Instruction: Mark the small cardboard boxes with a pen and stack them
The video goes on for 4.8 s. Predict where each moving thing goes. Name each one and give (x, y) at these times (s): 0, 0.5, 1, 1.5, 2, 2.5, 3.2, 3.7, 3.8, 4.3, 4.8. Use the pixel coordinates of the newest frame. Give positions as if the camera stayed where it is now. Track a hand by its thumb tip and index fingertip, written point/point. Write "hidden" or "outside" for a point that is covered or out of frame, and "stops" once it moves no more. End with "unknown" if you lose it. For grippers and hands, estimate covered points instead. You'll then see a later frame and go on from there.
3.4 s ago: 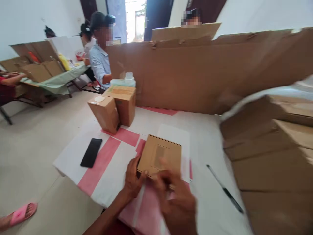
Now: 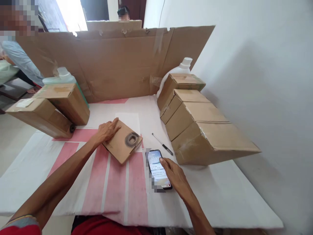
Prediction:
flat square cardboard box: (122, 140) (121, 169) (116, 182) (122, 173) stops
black and clear pen: (162, 144) (162, 144) (162, 144) (161, 142) (169, 152) (133, 159) (152, 153) (121, 188) (121, 189) (119, 193) (124, 194)
left hand: (119, 126)/(119, 120) (105, 161)/(101, 166) (111, 152)/(110, 145) (111, 153)/(110, 144) (111, 159)/(110, 146) (109, 164)/(105, 147) (108, 166)/(111, 164) (95, 172)/(97, 170) (96, 173)/(98, 171) (102, 170)/(104, 168) (108, 170)/(111, 169)
right hand: (161, 157)/(160, 165) (130, 152)/(136, 145) (117, 150)/(120, 152) (164, 147)/(163, 146) (145, 145)/(146, 145) (119, 159)/(117, 159) (150, 149)/(147, 155) (115, 195)/(129, 211) (115, 196)/(129, 212) (118, 195)/(133, 208) (125, 199)/(140, 213)

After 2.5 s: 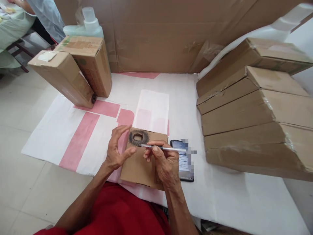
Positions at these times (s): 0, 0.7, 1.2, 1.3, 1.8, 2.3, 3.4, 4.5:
black and clear pen: (164, 148) (196, 148) (154, 178) (153, 180) (152, 183) (156, 185) (187, 154) (194, 173)
left hand: (137, 148)/(133, 128) (139, 151)/(141, 149) (137, 163)/(136, 159) (137, 164)/(137, 160) (142, 160)/(141, 156) (148, 161)/(150, 160) (132, 147)/(134, 127) (137, 150)/(129, 129)
right hand: (152, 146)/(147, 144) (207, 146)/(193, 151) (157, 193)/(171, 212) (157, 193)/(171, 214) (160, 193)/(177, 211) (167, 198)/(183, 216) (168, 164)/(162, 170) (184, 150)/(177, 140)

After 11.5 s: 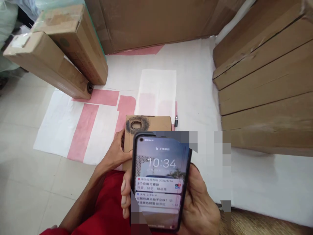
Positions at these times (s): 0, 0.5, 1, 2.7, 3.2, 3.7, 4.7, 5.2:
flat square cardboard box: hidden (144, 143) (148, 146) outside outside outside stops
long taped cardboard box: (48, 65) (48, 65) (48, 65) (48, 65) (48, 65) (48, 65) (128, 136) (127, 174)
smartphone in black case: (159, 183) (191, 168) (198, 144) (194, 141) stops
right hand: (179, 175)/(163, 159) (231, 154)/(170, 151) (214, 135)/(201, 146) unknown

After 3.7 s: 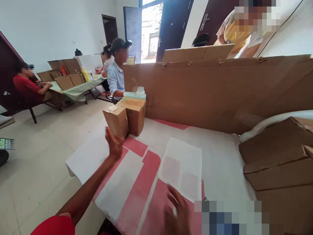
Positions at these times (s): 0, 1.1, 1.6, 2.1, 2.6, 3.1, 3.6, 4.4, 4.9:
long taped cardboard box: (116, 122) (159, 193) (172, 205) (171, 203) (161, 195) (161, 200) (157, 210) (156, 195) (150, 229)
left hand: (122, 138)/(109, 127) (136, 188)/(141, 185) (144, 188)/(152, 173) (162, 203)/(170, 179) (149, 182)/(135, 153) (141, 164)/(138, 147) (147, 174)/(152, 160) (156, 182)/(153, 163) (156, 197)/(151, 198)
right hand: (159, 189)/(163, 178) (185, 230)/(176, 214) outside/(190, 203) (222, 220)/(189, 199) outside (169, 217)/(174, 196) (171, 224)/(161, 204) (204, 223)/(175, 202) (192, 186)/(173, 179)

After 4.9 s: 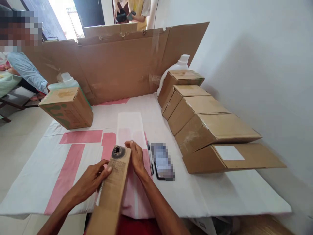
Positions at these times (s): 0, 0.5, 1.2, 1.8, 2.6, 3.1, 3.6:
long taped cardboard box: (112, 191) (129, 188) (124, 188) (126, 194) (127, 192) stops
black and clear pen: (150, 158) (150, 158) (143, 156) (148, 152) (139, 157) (161, 136) (138, 155)
left hand: (112, 166)/(112, 169) (115, 162)/(111, 147) (122, 163)/(118, 145) (116, 160)/(121, 147) unknown
right hand: (134, 141)/(125, 145) (149, 163)/(148, 165) (144, 159)/(144, 165) (139, 152)/(142, 147) (127, 154)/(128, 154) (147, 137)/(147, 144) unknown

